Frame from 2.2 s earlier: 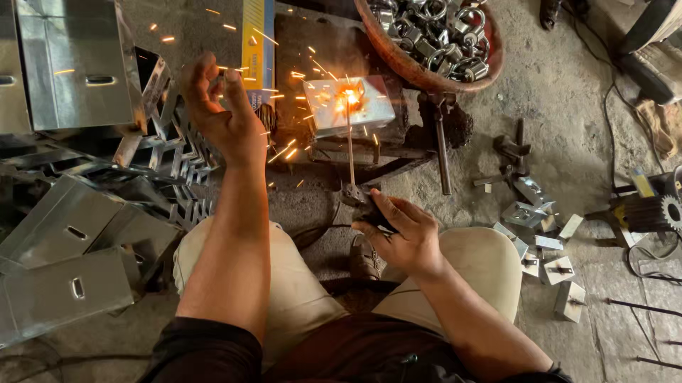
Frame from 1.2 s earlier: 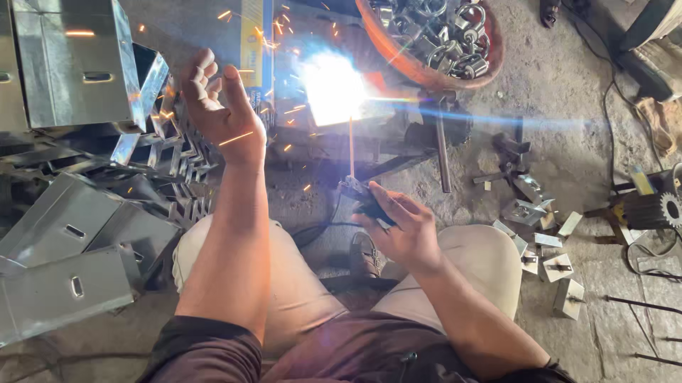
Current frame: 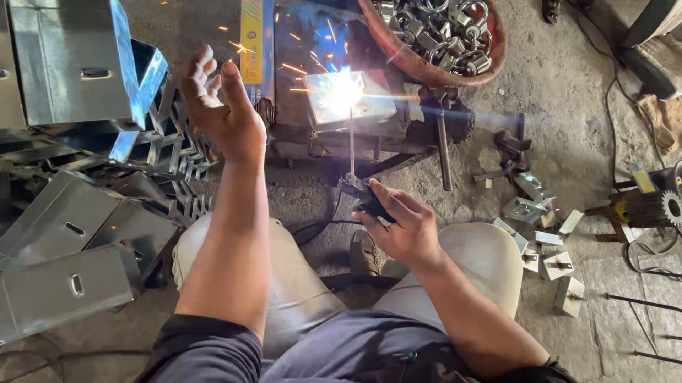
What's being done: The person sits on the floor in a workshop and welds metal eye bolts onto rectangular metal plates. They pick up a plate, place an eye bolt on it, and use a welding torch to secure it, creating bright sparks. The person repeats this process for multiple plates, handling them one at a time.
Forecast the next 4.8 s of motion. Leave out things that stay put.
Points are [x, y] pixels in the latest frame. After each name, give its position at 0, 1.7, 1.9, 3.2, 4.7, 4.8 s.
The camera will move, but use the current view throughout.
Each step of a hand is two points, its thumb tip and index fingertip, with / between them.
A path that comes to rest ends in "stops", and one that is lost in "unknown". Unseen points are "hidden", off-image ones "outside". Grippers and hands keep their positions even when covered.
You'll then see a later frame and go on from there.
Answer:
welding electrode holder with rod: [364, 197] [454, 301] [447, 298] hidden [468, 267] [468, 267]
rectangular metal plate with welded eye bolt: [351, 97] [400, 110] [398, 148] hidden hidden hidden
slotted rectangular metal plate: [65, 290] hidden hidden [61, 227] [391, 148] [382, 137]
left hand: [230, 66]/[205, 51] [336, 150]/[373, 95] [353, 160]/[391, 119] [68, 155]/[29, 129] [291, 126]/[301, 128] [289, 112]/[300, 115]
right hand: [356, 216]/[370, 180] [479, 301]/[460, 312] [472, 302]/[461, 313] [453, 144]/[450, 152] [382, 137]/[379, 148] [382, 140]/[379, 147]

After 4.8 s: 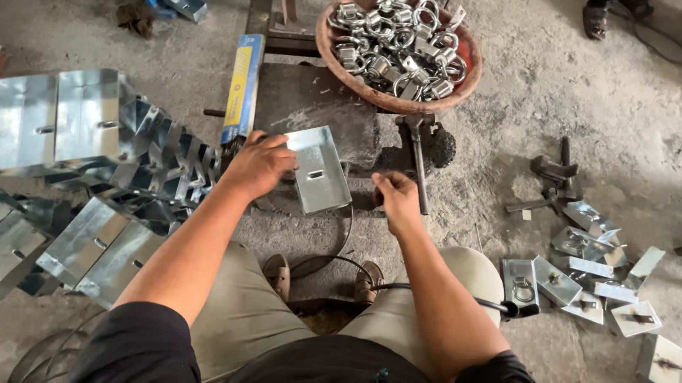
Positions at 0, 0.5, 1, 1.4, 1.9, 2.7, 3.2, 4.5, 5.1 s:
slotted rectangular metal plate: [317, 170] [349, 158] [361, 118] [380, 143] [384, 141] [384, 141] [359, 159] [339, 162] [339, 165]
shiny ring eye bolt with flat tab: hidden hidden hidden [417, 57] [370, 149] [351, 159] [330, 148] [339, 147] [343, 147]
metal-handled hammer: [418, 160] [418, 160] [418, 160] [418, 160] [418, 160] [418, 160] [418, 160] [435, 147] [469, 124]
left hand: [281, 166]/[292, 167] [375, 120]/[369, 113] [418, 92]/[404, 85] [418, 65]/[409, 66] [367, 136]/[373, 126] [352, 133]/[355, 142] [327, 129]/[331, 131] [339, 127]/[336, 128] [343, 127]/[339, 127]
right hand: [376, 176]/[375, 182] [360, 185]/[362, 182] [368, 177]/[372, 175] [372, 169]/[373, 170] [382, 171]/[387, 154] [366, 191]/[373, 174] [371, 195]/[386, 161] [438, 182]/[447, 166] [479, 182]/[461, 183]

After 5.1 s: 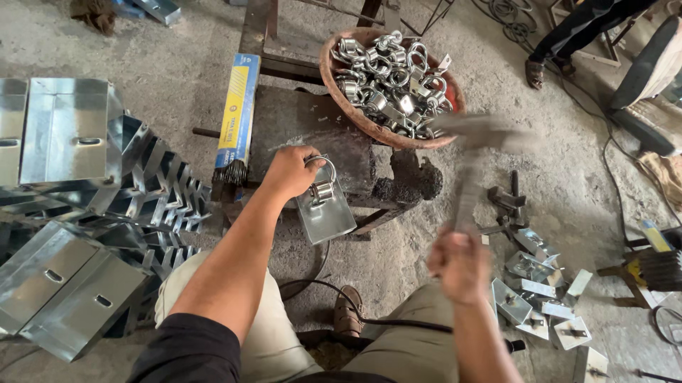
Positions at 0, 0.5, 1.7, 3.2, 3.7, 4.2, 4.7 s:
welding electrode holder with rod: [514, 346] [514, 346] [514, 346] [523, 309] [400, 225] [386, 226] [383, 225]
slotted rectangular metal plate: [323, 204] [317, 208] [301, 157] stops
shiny ring eye bolt with flat tab: [322, 183] [311, 188] [298, 158] [299, 147] stops
metal-handled hammer: [469, 181] [354, 239] [409, 190] [407, 200] stops
left hand: [323, 163]/[319, 162] [314, 169]/[311, 163] [306, 204]/[303, 187] [292, 140]/[292, 133] [290, 140]/[289, 137] stops
right hand: [467, 232]/[450, 232] [370, 269]/[369, 282] [413, 222]/[415, 210] [520, 301]/[526, 286] [384, 213]/[396, 210] [361, 232]/[377, 221] [358, 234]/[373, 219]

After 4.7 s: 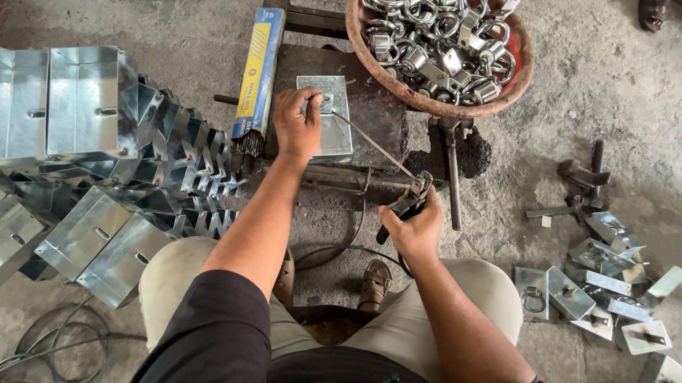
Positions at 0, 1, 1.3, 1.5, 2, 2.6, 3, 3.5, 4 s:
welding electrode holder with rod: [406, 204] [404, 203] [405, 203] [404, 203] [408, 202] [405, 202] [405, 200] [403, 199] [426, 200]
right hand: [384, 207]/[403, 193] [382, 206]/[401, 195] [382, 206]/[403, 197] [381, 207]/[402, 196] [385, 204]/[407, 192] [383, 205]/[403, 193] [381, 204]/[402, 195] [380, 205]/[401, 193] [433, 186]/[440, 174]

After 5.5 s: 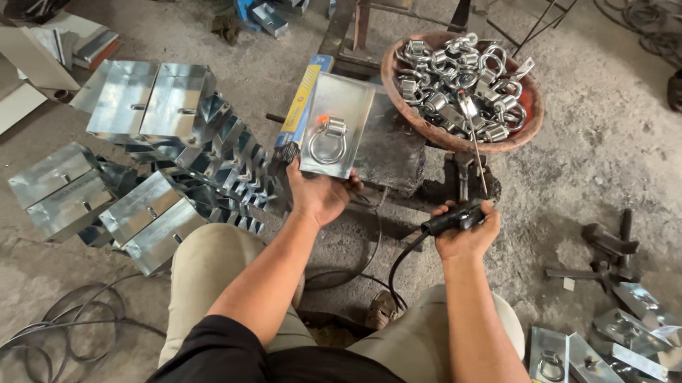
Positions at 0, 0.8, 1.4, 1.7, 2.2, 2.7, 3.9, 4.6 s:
welding electrode holder with rod: [456, 218] [457, 228] [442, 218] [436, 220] [439, 221] [437, 221] [435, 222] [411, 235]
slotted rectangular metal plate: [336, 126] [364, 154] [361, 156] [364, 155] [368, 152] [368, 153] [368, 154] [376, 151]
shiny ring eye bolt with flat tab: [329, 139] [365, 131] [361, 149] [363, 149] hidden hidden hidden [380, 145]
left hand: [295, 157]/[343, 156] [333, 168]/[328, 128] [315, 180]/[317, 132] [317, 180]/[318, 135] [318, 177]/[321, 132] [318, 178]/[323, 132] [321, 179]/[321, 135] [309, 138]/[305, 137]
right hand: [485, 205]/[466, 203] [470, 211]/[468, 210] [427, 217]/[439, 206] [421, 219]/[434, 212] [423, 219]/[436, 213] [423, 220]/[435, 212] [424, 218]/[435, 210] [392, 241]/[413, 222]

